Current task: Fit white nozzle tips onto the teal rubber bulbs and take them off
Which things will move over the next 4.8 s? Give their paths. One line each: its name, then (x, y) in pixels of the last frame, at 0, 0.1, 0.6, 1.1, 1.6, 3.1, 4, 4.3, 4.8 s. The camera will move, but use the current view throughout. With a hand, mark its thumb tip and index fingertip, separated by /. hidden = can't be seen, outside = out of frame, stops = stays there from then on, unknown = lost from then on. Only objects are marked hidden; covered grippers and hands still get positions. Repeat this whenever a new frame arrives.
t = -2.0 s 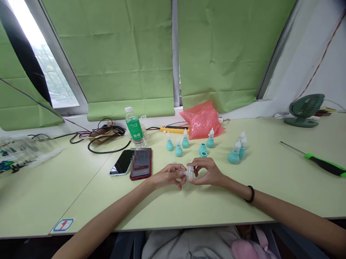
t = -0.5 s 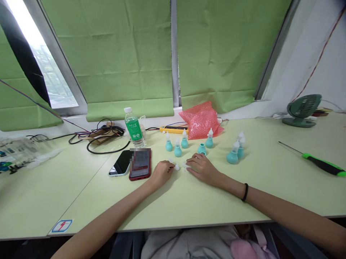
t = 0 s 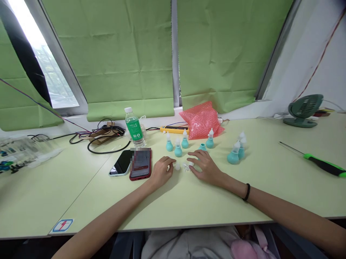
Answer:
teal rubber bulb: (178, 152) (178, 152) (178, 153) (188, 155) (195, 176) (190, 177) stops
white nozzle tip: (178, 141) (178, 141) (177, 142) (177, 152) (180, 173) (180, 163) (180, 165) (182, 162) (182, 163)
clear plastic collar: (178, 146) (178, 146) (180, 149) (181, 153) (185, 174) (184, 167) (184, 170) (184, 166) (185, 167)
left hand: (171, 165)/(178, 161) (173, 164)/(178, 157) (175, 168)/(180, 161) (176, 167)/(177, 157) (180, 166)/(177, 177) (180, 169)/(179, 167) (179, 167)/(180, 171) (180, 167)/(181, 164) (180, 168)/(183, 167)
right hand: (191, 166)/(187, 161) (191, 164)/(186, 156) (177, 148)/(179, 138) (183, 158)/(184, 154) (191, 179)/(189, 173) (184, 171)/(184, 170) (184, 174)/(184, 172) (184, 170)/(186, 169) (184, 172)/(186, 170)

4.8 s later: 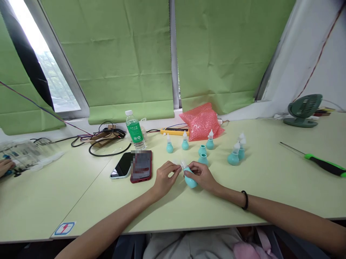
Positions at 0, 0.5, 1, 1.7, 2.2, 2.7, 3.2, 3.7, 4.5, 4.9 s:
teal rubber bulb: (190, 180) (194, 176) (198, 172) (196, 172) (190, 176) (188, 177) (188, 177) (196, 154) (184, 153) (184, 153)
clear plastic collar: (185, 169) (184, 167) (187, 167) (187, 166) (177, 172) (177, 175) (176, 175) (176, 168) (177, 162) (177, 162)
clear plastic collar: (185, 139) (185, 139) (185, 139) (185, 139) (185, 139) (185, 139) (185, 139) (185, 139) (185, 139) (184, 148)
left hand: (181, 170)/(183, 169) (181, 169)/(181, 171) (175, 165)/(175, 169) (171, 167)/(173, 168) (177, 172)/(179, 174) (180, 166)/(174, 179) (179, 165)/(173, 178) (181, 171)/(179, 167) (176, 171)/(182, 164) (176, 170)/(180, 164)
right hand: (185, 174)/(187, 172) (187, 170)/(186, 171) (191, 165)/(189, 171) (188, 168)/(188, 171) (184, 179)/(181, 171) (182, 179)/(180, 177) (183, 179)/(180, 177) (190, 156)/(188, 151) (183, 144)/(185, 136) (184, 138)/(185, 136)

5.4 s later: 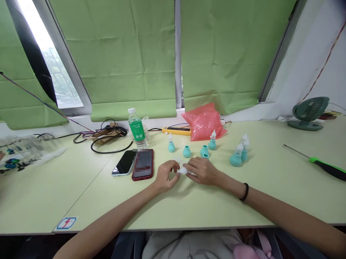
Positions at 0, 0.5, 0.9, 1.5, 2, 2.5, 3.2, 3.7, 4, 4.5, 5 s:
teal rubber bulb: (189, 155) (192, 176) (194, 170) (192, 171) (193, 174) (189, 180) (208, 152) (213, 155) (215, 159) stops
white nozzle tip: (182, 170) (178, 167) (176, 166) hidden hidden hidden hidden hidden hidden hidden hidden
clear plastic collar: (185, 159) (184, 172) (185, 166) (185, 167) (185, 171) (183, 176) (178, 165) (180, 167) (181, 168) (186, 167) (186, 168)
left hand: (179, 172)/(179, 171) (177, 159)/(175, 175) (180, 170)/(179, 164) (182, 169)/(185, 165) (185, 173)/(184, 167) (185, 174)/(179, 182) (180, 161)/(176, 173) (185, 169)/(184, 166) (186, 173)/(183, 167) (185, 169)/(186, 165) (182, 170)/(187, 168)
right hand: (186, 169)/(183, 165) (186, 177)/(183, 170) (186, 171)/(183, 163) (188, 172)/(184, 166) (186, 176)/(185, 171) (182, 183)/(184, 182) (199, 153)/(201, 153) (212, 146)/(213, 146) (211, 145)/(212, 146) (186, 173)/(184, 166) (186, 169)/(186, 168)

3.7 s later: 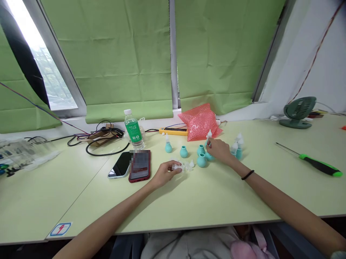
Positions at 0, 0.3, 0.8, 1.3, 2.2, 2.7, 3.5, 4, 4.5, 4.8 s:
teal rubber bulb: (209, 155) (211, 159) stops
clear plastic collar: (177, 168) (178, 168) (182, 167) (183, 168) (183, 170) (184, 168) (184, 168) (185, 168) (189, 164) (189, 164)
left hand: (181, 169)/(181, 167) (183, 173)/(180, 168) (181, 170)/(183, 165) (179, 171)/(184, 168) (179, 171)/(180, 173) (179, 172)/(182, 167) (178, 167)/(171, 170) (178, 168)/(170, 169) (174, 171)/(175, 173) (173, 170)/(176, 171)
right hand: (208, 146)/(209, 146) (207, 145)/(208, 146) (183, 173)/(181, 167) (183, 170)/(183, 168) (184, 174)/(183, 170) (183, 171)/(183, 169) (183, 170)/(184, 168) (185, 169)/(189, 170) (188, 166)/(186, 162) (189, 166)/(185, 161)

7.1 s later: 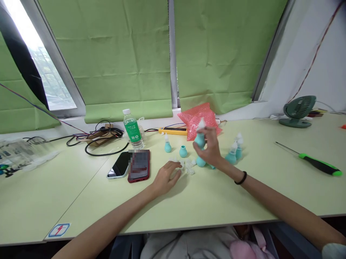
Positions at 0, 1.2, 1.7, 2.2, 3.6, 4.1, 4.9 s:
teal rubber bulb: (200, 140) (192, 175) (188, 173) (189, 174) (188, 172) stops
white nozzle tip: (202, 123) (174, 162) stops
clear plastic collar: (201, 130) (180, 167) (181, 167) stops
left hand: (180, 171)/(184, 168) (171, 159)/(172, 170) (174, 167)/(176, 166) (179, 166)/(180, 172) (177, 168)/(177, 170) (176, 165)/(178, 168) (174, 168)/(174, 171)
right hand: (196, 144)/(197, 134) (187, 178)/(181, 172) (183, 171)/(183, 164) (183, 173)/(187, 167) (183, 174)/(185, 169) (184, 171)/(185, 167) (184, 168)/(185, 164)

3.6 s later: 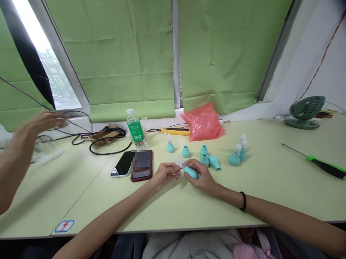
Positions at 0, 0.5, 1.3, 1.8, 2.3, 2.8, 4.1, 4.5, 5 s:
teal rubber bulb: (191, 172) (191, 170) (192, 171) (191, 170) (189, 178) (188, 181) (176, 150) stops
teal bulb with white nozzle: (171, 146) (171, 146) (171, 146) (171, 146) (171, 146) (171, 146) (171, 146) (171, 146) (167, 139)
white nozzle tip: (179, 165) (180, 163) (179, 164) (177, 174) hidden hidden hidden hidden hidden
clear plastic collar: (183, 166) (184, 164) (183, 165) (180, 166) (180, 173) (176, 179) (177, 167) (178, 169) hidden
left hand: (180, 168)/(181, 170) (179, 165)/(182, 168) (178, 168)/(178, 171) (174, 170)/(175, 173) (178, 168)/(180, 174) (182, 166)/(175, 182) (179, 167)/(177, 166) (179, 174)/(174, 175) (177, 172)/(176, 173)
right hand: (187, 174)/(188, 169) (187, 171)/(188, 167) (188, 168)/(188, 164) (185, 174)/(183, 165) (184, 181)/(183, 174) (181, 186)/(184, 180) (176, 148)/(177, 147) (171, 146)/(177, 143) (168, 139)/(170, 138)

